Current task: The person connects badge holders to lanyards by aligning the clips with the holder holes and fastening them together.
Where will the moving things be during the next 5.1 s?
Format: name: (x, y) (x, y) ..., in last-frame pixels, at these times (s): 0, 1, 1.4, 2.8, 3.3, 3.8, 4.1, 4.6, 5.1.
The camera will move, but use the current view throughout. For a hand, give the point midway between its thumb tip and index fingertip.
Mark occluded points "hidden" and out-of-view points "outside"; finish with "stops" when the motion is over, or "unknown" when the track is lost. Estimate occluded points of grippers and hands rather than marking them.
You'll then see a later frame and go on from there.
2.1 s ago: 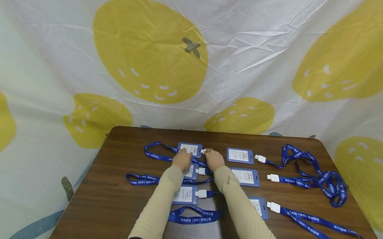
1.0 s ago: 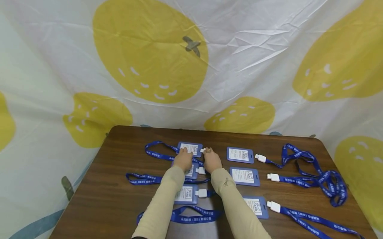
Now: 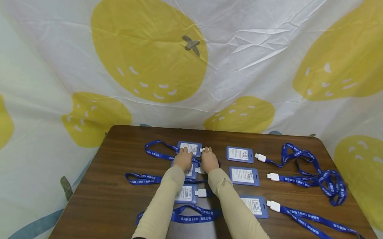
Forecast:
blue lanyard with white clip: (168, 158) (168, 157) (169, 158) (181, 155) stops
left hand: (188, 155) (187, 155) (188, 152) (196, 163) (198, 173) (198, 182) (199, 190) (204, 197) (204, 196)
right hand: (200, 154) (199, 154) (200, 153) (203, 168) (207, 176) (211, 183) (213, 190) (218, 200) (238, 199)

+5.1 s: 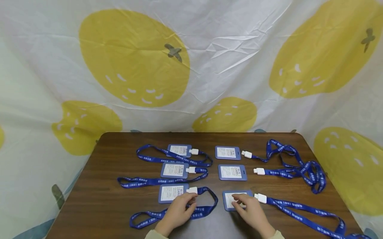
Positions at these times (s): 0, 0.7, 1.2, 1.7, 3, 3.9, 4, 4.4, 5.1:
left hand: (194, 194) (193, 194) (194, 193) (200, 190) (234, 196) (233, 198) (233, 198) (232, 196) (230, 194)
right hand: (227, 194) (250, 192) (255, 192) (255, 195) (255, 193) (252, 193) (252, 194) (251, 194) (249, 193)

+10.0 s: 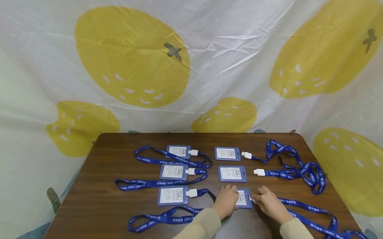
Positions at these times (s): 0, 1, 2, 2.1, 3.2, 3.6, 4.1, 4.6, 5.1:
blue lanyard with white clip: (296, 209) (294, 209) (292, 208) (292, 208) (309, 208) stops
left hand: (230, 197) (230, 198) (230, 199) (230, 199) (225, 185) (222, 183) (219, 182) (217, 174) (218, 167)
right hand: (244, 192) (241, 193) (239, 193) (240, 193) (252, 175) (252, 169) stops

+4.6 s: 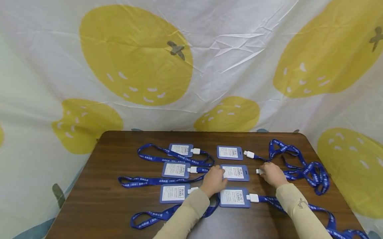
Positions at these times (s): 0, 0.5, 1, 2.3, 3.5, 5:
right hand: (253, 170) (254, 170) (252, 169) (248, 168) (244, 168) (241, 168)

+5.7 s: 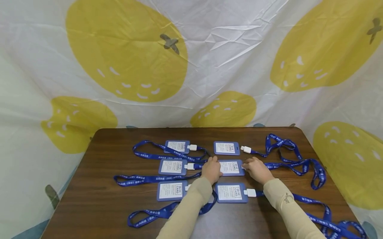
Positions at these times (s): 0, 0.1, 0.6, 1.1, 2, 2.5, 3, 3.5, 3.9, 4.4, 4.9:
left hand: (216, 167) (215, 168) (215, 168) (215, 168) (212, 162) (212, 162) (212, 160) (212, 150) (211, 148) (212, 152) (212, 155)
right hand: (237, 164) (237, 163) (239, 163) (246, 163) (244, 152) (238, 148) (237, 150) stops

